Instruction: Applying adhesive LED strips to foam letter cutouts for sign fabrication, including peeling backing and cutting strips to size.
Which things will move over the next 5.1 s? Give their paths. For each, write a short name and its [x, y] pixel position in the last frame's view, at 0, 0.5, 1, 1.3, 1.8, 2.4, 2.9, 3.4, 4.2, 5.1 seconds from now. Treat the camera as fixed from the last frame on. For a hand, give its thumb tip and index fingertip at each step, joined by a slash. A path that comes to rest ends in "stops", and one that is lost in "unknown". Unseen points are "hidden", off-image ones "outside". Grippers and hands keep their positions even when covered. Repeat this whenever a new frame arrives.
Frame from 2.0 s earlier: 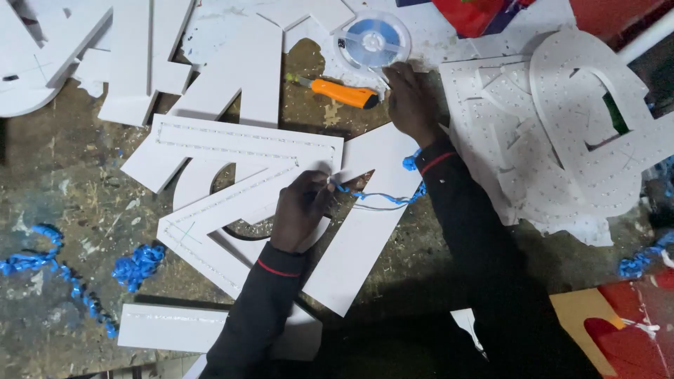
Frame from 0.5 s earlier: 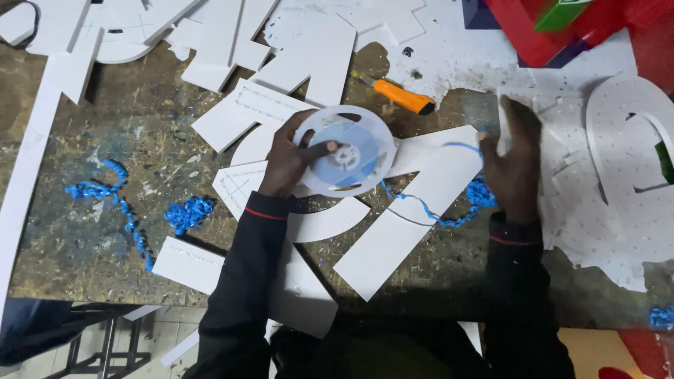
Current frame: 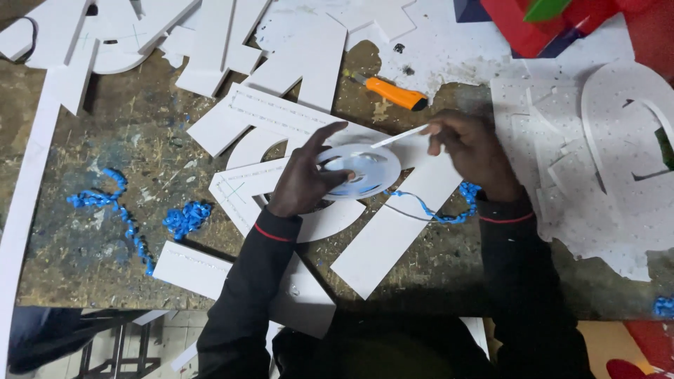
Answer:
plastic LED strip reel: [356, 172] [347, 158] [319, 130] [345, 131] [347, 140] [355, 138] [387, 144] [326, 110] [342, 116] [473, 70]
white LED strip with blue backing: [402, 136] [430, 176] [456, 111] [435, 148] [525, 161] [470, 135] [526, 160] [514, 105] [557, 137] [520, 160]
left hand: [354, 177]/[345, 123] [334, 169]/[344, 142] [297, 144]/[308, 138] [326, 141]/[341, 137] [344, 165]/[348, 149] [331, 143]/[344, 146] [365, 154]/[377, 147] [314, 119]/[328, 113] [309, 131]/[325, 122] [377, 176]/[366, 170]
right hand: [433, 127]/[426, 128] [431, 148]/[454, 97] [541, 100]/[527, 105] [474, 139]/[488, 99] [386, 136]/[381, 126] [520, 143]/[537, 104] [416, 135]/[409, 130] outside [613, 157]/[571, 159] [411, 144]/[402, 139]

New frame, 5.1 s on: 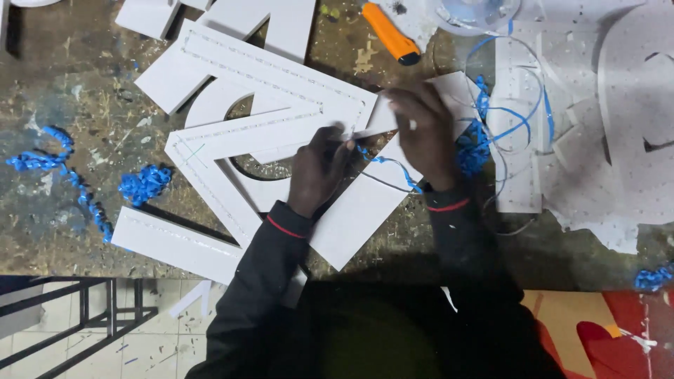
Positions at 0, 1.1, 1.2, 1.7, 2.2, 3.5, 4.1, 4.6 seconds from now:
white LED strip with blue backing: [516, 126] [499, 130] [501, 127] [504, 128] [509, 130] [489, 142] [480, 152] [478, 151]
left hand: [352, 141]/[342, 133] [335, 132]/[339, 125] [335, 134]/[339, 126] [342, 130]/[343, 125] [338, 128]/[341, 127] [304, 121]/[300, 116] [315, 117]/[313, 121] [293, 127]/[326, 124]
right hand: [392, 104]/[381, 97] [364, 106]/[356, 104] [364, 109]/[352, 105] [371, 119]/[355, 123] [366, 126]/[351, 120] [353, 119]/[352, 120] [330, 141]/[328, 138] [341, 157]/[335, 161]

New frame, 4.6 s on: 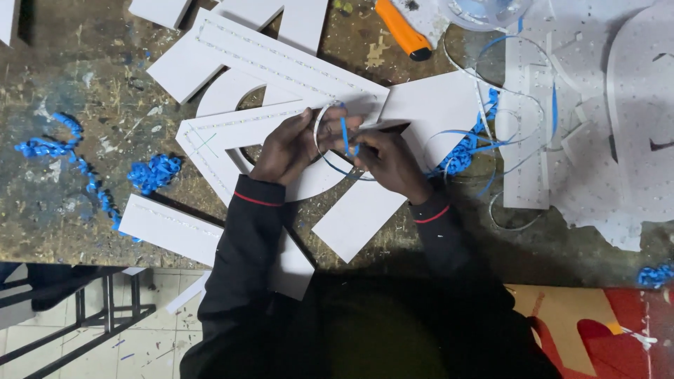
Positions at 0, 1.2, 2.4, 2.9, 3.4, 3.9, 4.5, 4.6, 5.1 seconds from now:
white foam letter M: [237, 128] [237, 128] [237, 128] [237, 128] [260, 131] [313, 121] [321, 114] [315, 113] [281, 107]
white LED strip with blue backing: [495, 142] [335, 117] [327, 119] [322, 120] [323, 122] [341, 114] [339, 115] [332, 115] [308, 111]
left hand: [313, 113]/[345, 112] [293, 122]/[289, 95] [294, 131]/[302, 127] [290, 134]/[300, 128] [294, 150]/[303, 123] [287, 119]/[283, 118] [296, 106]/[286, 106] stops
right hand: [355, 148]/[348, 152] [366, 119]/[354, 107] [370, 124]/[349, 117] [363, 122]/[337, 113] [332, 138]/[341, 85] [389, 132]/[410, 79] [379, 144]/[378, 118] [370, 145]/[366, 119] [316, 144]/[316, 108]

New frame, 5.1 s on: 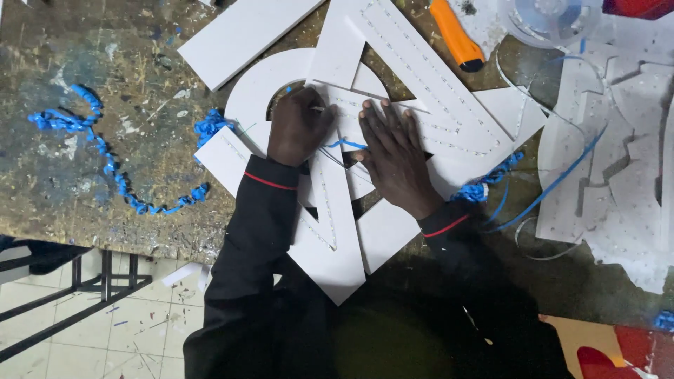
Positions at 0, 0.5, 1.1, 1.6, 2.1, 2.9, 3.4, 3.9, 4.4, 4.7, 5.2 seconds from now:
white foam letter M: [348, 113] [348, 113] [348, 113] [348, 113] [348, 113] [348, 113] [348, 113] [348, 113] [341, 135] [339, 131] [333, 147]
white LED strip with blue backing: [348, 116] [329, 113] [319, 112] [317, 110] [324, 117] [333, 121] [328, 126] [335, 168] [333, 171] [333, 175] [331, 177]
tangle of blue backing tape: [476, 189] [476, 189] [313, 191] [465, 185] stops
left hand: [335, 107]/[323, 109] [307, 113]/[311, 106] [85, 110]/[80, 108] [286, 111]/[291, 111] [314, 142]/[320, 124] [338, 152]/[340, 123] [345, 163]/[342, 135] [369, 244]/[378, 207] [310, 101]/[321, 81] [326, 112]/[318, 77] [318, 139]/[310, 103]
right hand: [353, 155]/[359, 116] [353, 138]/[334, 117] [356, 140]/[334, 119] [349, 134]/[331, 117] [349, 129]/[329, 120] [337, 121]/[329, 118] [325, 113]/[326, 111] [347, 117]/[330, 109] [315, 207]/[343, 149] [321, 204]/[330, 164] [353, 219]/[322, 191]

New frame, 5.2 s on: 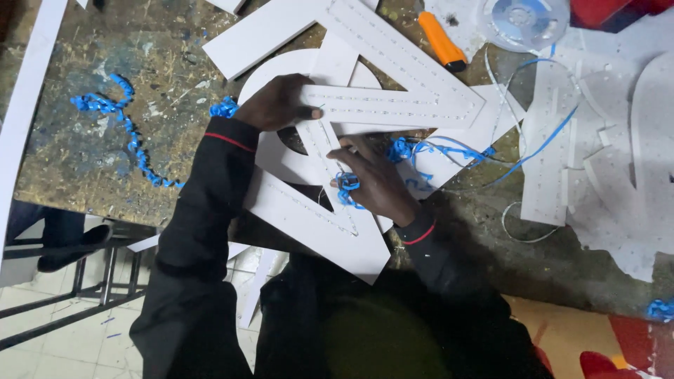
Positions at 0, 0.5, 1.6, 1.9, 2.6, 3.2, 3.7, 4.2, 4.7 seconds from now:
white foam letter M: [335, 114] [317, 100] [348, 102] [348, 102] [348, 102] [348, 102] [348, 102] [326, 102] [323, 114]
white LED strip with blue backing: [333, 147] [387, 94] [352, 112] [362, 118] [363, 112] [369, 117] [389, 124] [439, 122] [399, 117]
tangle of blue backing tape: [402, 151] [473, 154] [517, 168] [517, 168] [517, 168] [517, 168] [517, 168] [563, 174] [530, 169]
left hand: [322, 114]/[316, 87] [284, 67]/[265, 51] [346, 131]/[327, 98] [346, 132]/[325, 98] [347, 130]/[327, 99] [342, 128]/[337, 98] [383, 140]/[381, 118] [359, 128]/[356, 105] [392, 143]/[375, 107]
right hand: [352, 190]/[324, 157] [511, 115]/[505, 116] [371, 125]/[373, 123] [390, 135]/[390, 121] [405, 128]/[388, 122] [404, 132]/[390, 126] [404, 130]/[391, 125] [596, 148]/[590, 138] [419, 123]/[416, 114]

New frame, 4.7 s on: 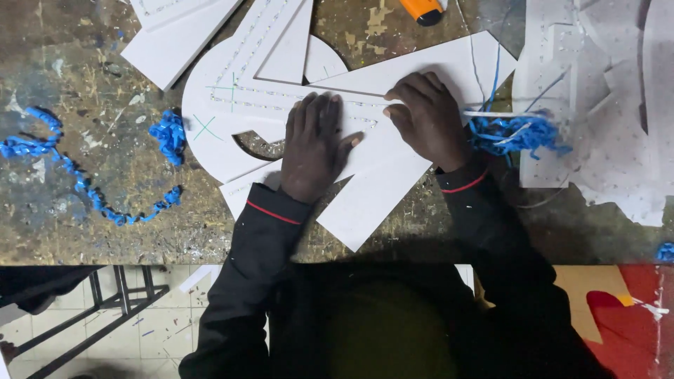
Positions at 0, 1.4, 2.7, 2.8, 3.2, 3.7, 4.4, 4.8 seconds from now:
white LED strip with blue backing: [366, 103] [407, 112] [422, 117] stops
left hand: [363, 137]/[337, 97] [425, 154]/[406, 115] [400, 120]/[413, 109] [395, 122]/[416, 113] [414, 111]/[421, 118] [414, 114]/[414, 109] [417, 127]/[425, 95] [410, 126]/[421, 89]
right hand: [391, 105]/[385, 96] [412, 112]/[403, 109] [433, 123]/[429, 123] [437, 122]/[431, 122] [425, 138]/[423, 123] [424, 150]/[419, 126] [424, 160]/[429, 134] [426, 156]/[422, 136]

